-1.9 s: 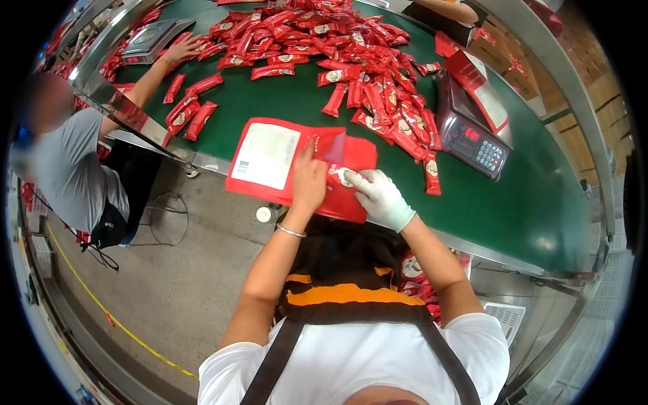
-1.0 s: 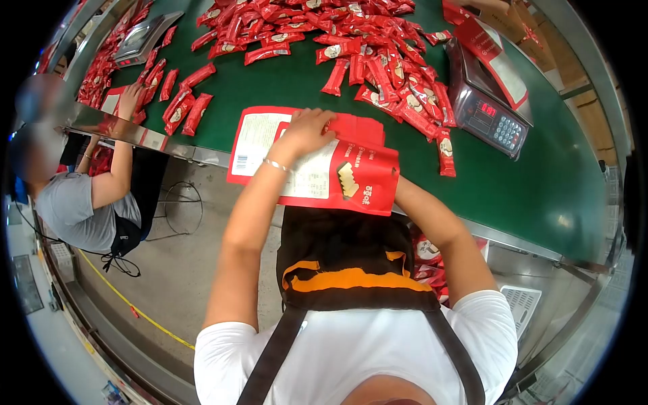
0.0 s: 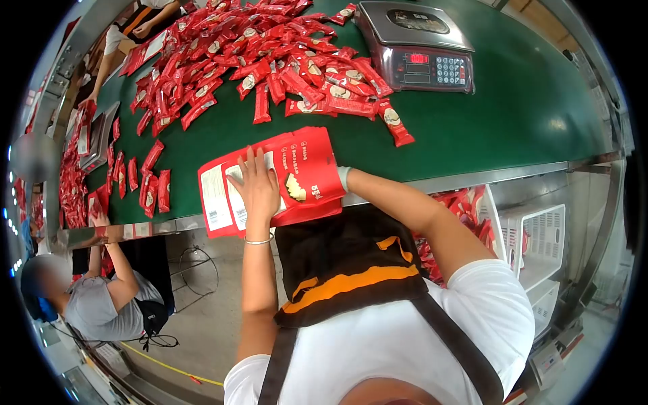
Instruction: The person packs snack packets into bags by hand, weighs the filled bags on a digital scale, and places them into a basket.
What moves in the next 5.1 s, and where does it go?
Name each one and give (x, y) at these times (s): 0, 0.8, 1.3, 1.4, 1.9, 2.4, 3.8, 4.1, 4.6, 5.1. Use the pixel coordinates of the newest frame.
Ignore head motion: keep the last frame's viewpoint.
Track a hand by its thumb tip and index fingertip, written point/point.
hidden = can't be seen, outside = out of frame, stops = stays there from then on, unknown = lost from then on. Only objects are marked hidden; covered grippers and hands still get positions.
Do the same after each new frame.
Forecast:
bunch of red snack packets: (394, 123) (349, 111) (350, 166) hidden hidden hidden hidden hidden hidden hidden
bunch of red snack packets: hidden hidden hidden hidden hidden hidden (355, 90) (355, 90) (347, 118) hidden
left hand: (270, 168)/(258, 147) (270, 166)/(261, 146) (272, 166)/(260, 146) (273, 166)/(261, 146) (276, 166)/(267, 146) (275, 166)/(270, 149) (277, 172)/(271, 149) (276, 170)/(261, 145) (276, 170)/(264, 148) (289, 169)/(274, 144)
right hand: (299, 188)/(289, 183) (368, 124)/(355, 103) (355, 168)/(343, 152) (342, 164)/(328, 146) (348, 100)/(344, 98) (354, 97)/(343, 79) (340, 158)/(319, 153) (297, 175)/(284, 172) (352, 121)/(358, 115) (309, 177)/(294, 168)

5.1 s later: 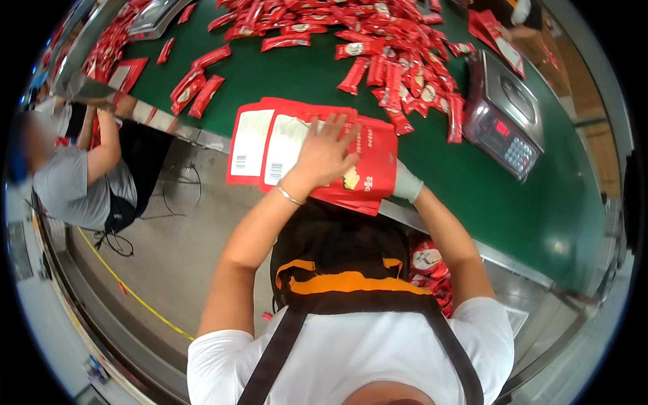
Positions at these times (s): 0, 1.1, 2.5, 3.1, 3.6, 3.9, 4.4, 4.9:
red pouch bag with white label: (330, 157) (325, 147) (530, 129) (497, 229) (455, 297) (426, 262) (422, 250) hidden
left hand: (353, 153)/(354, 122) (350, 106)/(349, 103) (401, 224)/(413, 184) (401, 222)/(413, 184) (400, 220)/(414, 184) (401, 220)/(415, 185) (404, 212)/(413, 187) (352, 174)/(348, 146)
right hand: (364, 170)/(353, 154) (373, 137)/(378, 116) (487, 194)/(480, 195) (555, 143)/(551, 137) (468, 299)/(465, 296) (448, 254)/(432, 255) (440, 251)/(434, 265) (439, 137)/(453, 123)

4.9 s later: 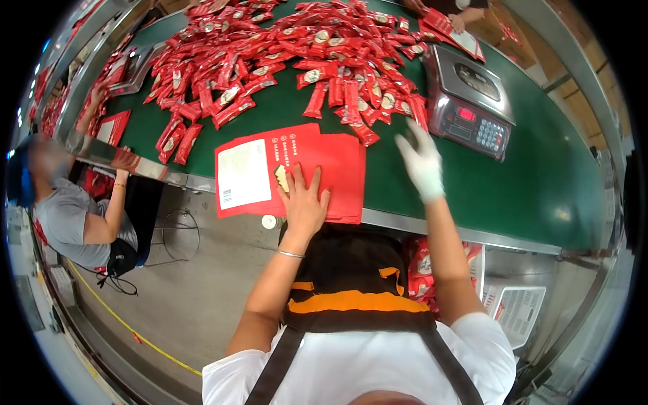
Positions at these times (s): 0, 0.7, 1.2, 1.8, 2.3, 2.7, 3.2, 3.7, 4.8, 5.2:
red pouch bag with white label: (269, 170) (267, 171) (270, 168) (287, 170) (317, 177) (329, 182) (313, 179) stops
bunch of red snack packets: (362, 132) (350, 114) (364, 133) (354, 175) hidden hidden hidden hidden hidden hidden
bunch of red snack packets: (418, 111) (418, 111) (418, 111) (418, 111) (418, 111) (418, 111) (418, 111) (415, 110) (376, 178) hidden
left hand: (329, 190)/(320, 166) (315, 162)/(299, 160) (295, 149)/(292, 154) (324, 167)/(315, 169) (364, 176)/(358, 178) (333, 149)/(333, 146) (313, 164)/(310, 138) (314, 160)/(308, 135) (318, 158)/(306, 134) (322, 162)/(316, 137)
right hand: (399, 137)/(411, 121) (356, 135)/(350, 109) (371, 146)/(373, 118) (374, 187)/(358, 171) (334, 194)/(329, 181) (335, 196)/(329, 185) (328, 193)/(322, 185) (410, 129)/(413, 110) (380, 191)/(380, 162) (355, 181)/(344, 171)

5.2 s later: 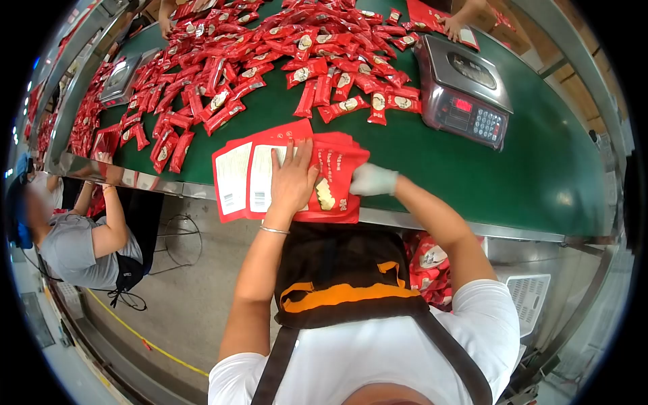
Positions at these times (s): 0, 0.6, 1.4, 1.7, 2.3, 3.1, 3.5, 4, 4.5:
bunch of red snack packets: (343, 108) (333, 118) (395, 141) (396, 158) hidden hidden hidden hidden hidden
right hand: (351, 183)/(340, 173) (341, 124)/(343, 107) (398, 138)/(410, 114) (405, 175)/(406, 149) (340, 184)/(328, 171) (358, 170)/(357, 171) (347, 175)/(343, 176) (360, 161)/(347, 164) (342, 184)/(335, 167)

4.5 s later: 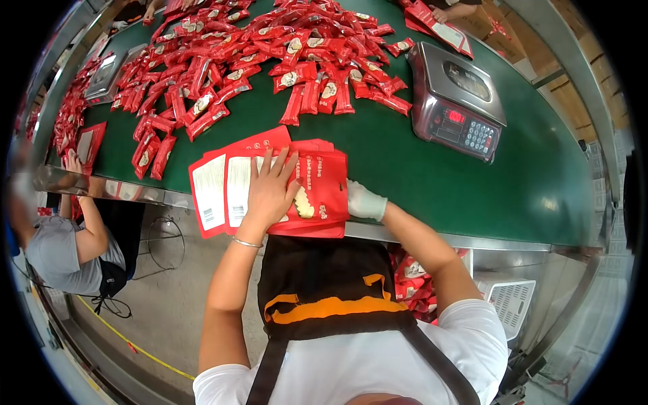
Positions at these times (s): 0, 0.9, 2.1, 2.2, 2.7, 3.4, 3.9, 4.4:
red pouch bag with white label: (287, 188) (289, 187) (479, 98) (483, 100) (484, 104) (498, 112) (441, 297) (428, 269)
red pouch bag with white label: (223, 184) (223, 184) (244, 180) (236, 178) (242, 179) (245, 173) stops
left hand: (297, 178)/(293, 151) (311, 148)/(305, 141) (297, 250)/(299, 202) (280, 244)/(280, 201) (290, 224)/(291, 191) (301, 216)/(296, 184) stops
right hand: (327, 195)/(320, 177) (298, 187)/(290, 170) (488, 109)/(486, 106) (509, 120)/(491, 111) (484, 185)/(472, 175) (518, 125)/(514, 122) (458, 294)/(454, 294) (405, 281)/(436, 278)

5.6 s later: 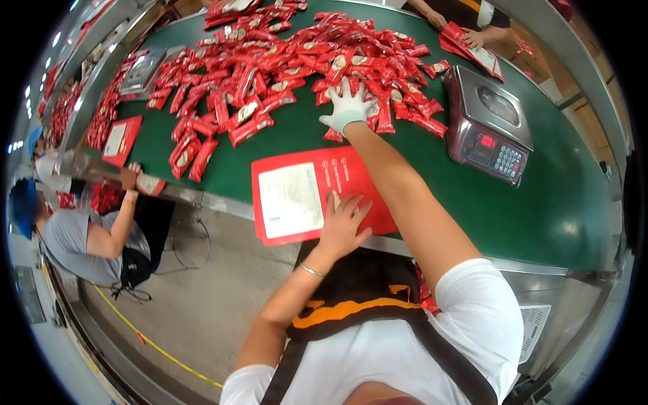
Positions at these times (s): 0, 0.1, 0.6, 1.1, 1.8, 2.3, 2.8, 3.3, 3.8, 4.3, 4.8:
red pouch bag with white label: (312, 194) (310, 195) (309, 193) (315, 194) (315, 194) (320, 185) (331, 193) (339, 187) (338, 194) (338, 201) (337, 200)
bunch of red snack packets: (337, 130) (339, 126) (397, 164) (395, 161) (399, 220) (375, 201) hidden hidden hidden hidden hidden
pair of red snack packets: hidden hidden (429, 184) (448, 195) stops
left hand: (369, 227)/(369, 202) (370, 225)/(369, 198) (366, 225)/(366, 201) (370, 215)/(367, 198) (363, 196)/(356, 177) (356, 197)/(354, 194) (366, 184)/(368, 169) (344, 155)/(342, 152) (333, 158)/(334, 156) (333, 182)/(328, 154) (338, 183)/(327, 155)
right hand: (325, 117)/(333, 85) (329, 110)/(334, 82) (409, 158)/(405, 137) (394, 179)/(402, 154) (410, 238)/(405, 217) (386, 212)/(375, 192) (347, 190)/(339, 179) (359, 195)/(351, 187) (353, 210)/(345, 204) (370, 207)/(365, 202) (446, 206)/(459, 188)

